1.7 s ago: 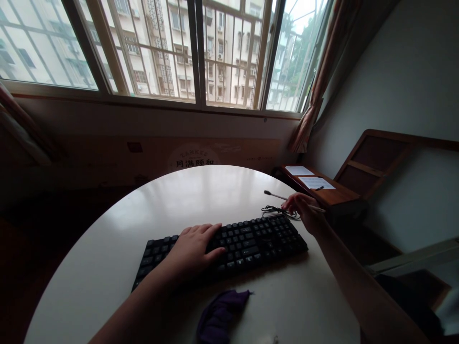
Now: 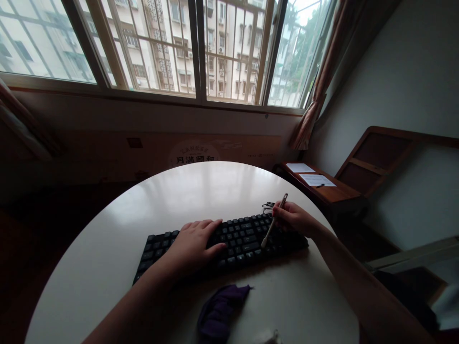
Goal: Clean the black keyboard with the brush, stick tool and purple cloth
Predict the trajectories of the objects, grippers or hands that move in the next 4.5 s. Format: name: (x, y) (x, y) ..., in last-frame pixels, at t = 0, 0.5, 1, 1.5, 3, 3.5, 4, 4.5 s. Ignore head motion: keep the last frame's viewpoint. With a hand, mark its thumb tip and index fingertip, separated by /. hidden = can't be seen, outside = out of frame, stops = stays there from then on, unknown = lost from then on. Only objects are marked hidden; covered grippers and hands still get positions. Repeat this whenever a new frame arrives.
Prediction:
slim long-handled cleaning brush: (275, 220) (274, 220) (283, 198) (290, 261) (308, 263) stops
right hand: (272, 209)/(275, 216) (271, 210)/(273, 216) (288, 196)/(285, 199) (291, 269)/(280, 263) (315, 271)/(303, 273) (313, 275)/(305, 281) (312, 273)/(305, 282) (315, 270)/(312, 283)

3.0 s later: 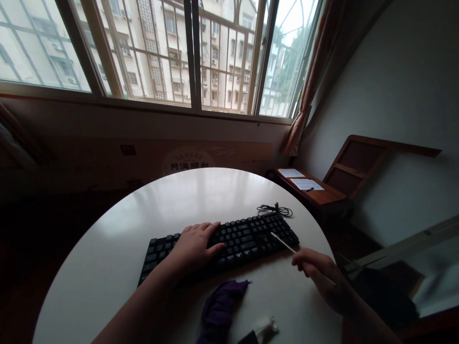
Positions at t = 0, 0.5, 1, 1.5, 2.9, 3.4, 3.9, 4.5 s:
slim long-handled cleaning brush: (299, 256) (299, 255) (297, 256) (298, 254) (299, 224) (290, 236) (290, 235) (283, 236)
right hand: (305, 262)/(296, 266) (304, 266)/(298, 273) (303, 265)/(297, 274) (305, 262)/(304, 274) (306, 234)/(300, 213) (299, 235)/(287, 238) (299, 233)/(285, 239) (298, 236)/(279, 237)

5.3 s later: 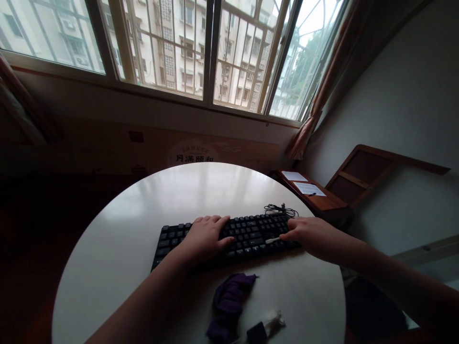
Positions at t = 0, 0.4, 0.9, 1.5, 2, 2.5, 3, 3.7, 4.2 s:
slim long-handled cleaning brush: (285, 237) (282, 226) (265, 217) (260, 221) (271, 241) (288, 254) (248, 189) (238, 192) (233, 199)
left hand: (233, 238)/(230, 219) (233, 238)/(230, 218) (232, 239)/(230, 218) (232, 239)/(229, 218) (232, 239)/(229, 218) (232, 238)/(229, 218) (229, 237)/(220, 215) stops
right hand: (293, 237)/(278, 241) (300, 230)/(276, 230) (272, 222)/(262, 219) (261, 224)/(253, 220) (285, 253)/(267, 242) (310, 268)/(285, 255) (254, 193)/(253, 189) (244, 185)/(241, 186) (230, 186)/(231, 188)

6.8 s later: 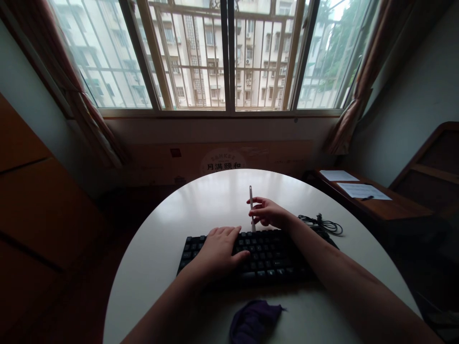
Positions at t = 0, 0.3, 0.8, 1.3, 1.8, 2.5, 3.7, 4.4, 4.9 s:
slim long-handled cleaning brush: (252, 209) (255, 205) (224, 209) (226, 220) (229, 214) (227, 214) (196, 226) (198, 219) (199, 216)
left hand: (249, 254)/(242, 229) (237, 237)/(234, 219) (205, 218)/(204, 229) (209, 224)/(206, 234) (208, 224)/(204, 235) (208, 221)/(203, 235) (181, 244)/(182, 247) (188, 265)/(173, 275) (188, 265)/(173, 276)
right hand: (249, 215)/(248, 205) (250, 211)/(252, 202) (221, 217)/(222, 208) (223, 227)/(224, 219) (223, 220)/(227, 213) (224, 221)/(224, 214) (193, 230)/(196, 223) (194, 225)/(198, 218) (194, 224)/(198, 217)

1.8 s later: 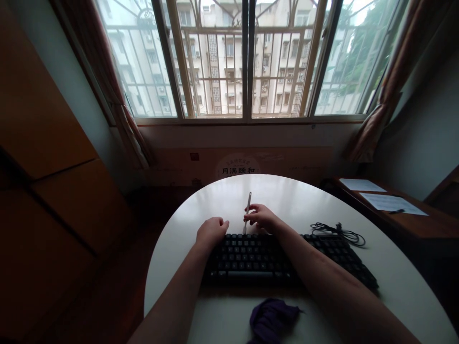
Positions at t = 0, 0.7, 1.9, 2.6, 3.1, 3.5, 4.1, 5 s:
slim long-handled cleaning brush: (247, 214) (246, 214) (217, 222) (219, 216) (220, 214) (225, 204) (225, 205) (220, 216)
left hand: (228, 222)/(224, 232) (227, 220)/(223, 232) (204, 238)/(204, 240) (212, 256)/(200, 263) (212, 256)/(199, 264) (206, 232)/(201, 240) (211, 219)/(212, 225) (204, 213)/(207, 222)
right hand: (242, 219)/(245, 213) (243, 220)/(243, 214) (215, 226)/(217, 220) (216, 222)/(218, 216) (216, 220)/(219, 214) (218, 212)/(223, 207) (218, 204)/(225, 206) (231, 218)/(220, 220)

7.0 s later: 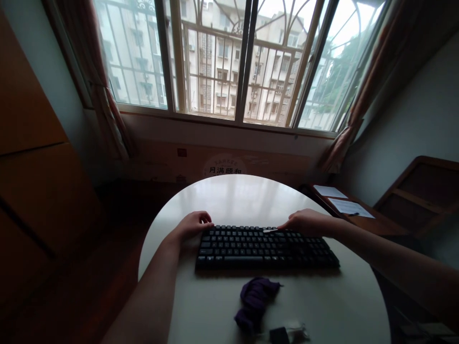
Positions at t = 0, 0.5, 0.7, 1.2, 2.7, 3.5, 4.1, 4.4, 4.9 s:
slim long-handled cleaning brush: (281, 228) (315, 227) (324, 227) (337, 224) (258, 264) (380, 263) (345, 245) (328, 236) (327, 245)
left hand: (214, 225)/(210, 226) (217, 224)/(212, 225) (217, 223)/(213, 223) (211, 215)/(209, 219) (232, 227)/(230, 226) (233, 225)/(229, 228) (232, 224)/(228, 227) (234, 223)/(230, 224) (243, 230)/(241, 224)
right hand: (292, 227)/(278, 229) (323, 226)/(313, 227) (332, 226)/(322, 227) (350, 230)/(335, 224) (274, 269)/(253, 268) (404, 275)/(380, 264) (349, 249)/(335, 237) (333, 242)/(321, 230) (339, 263)/(326, 246)

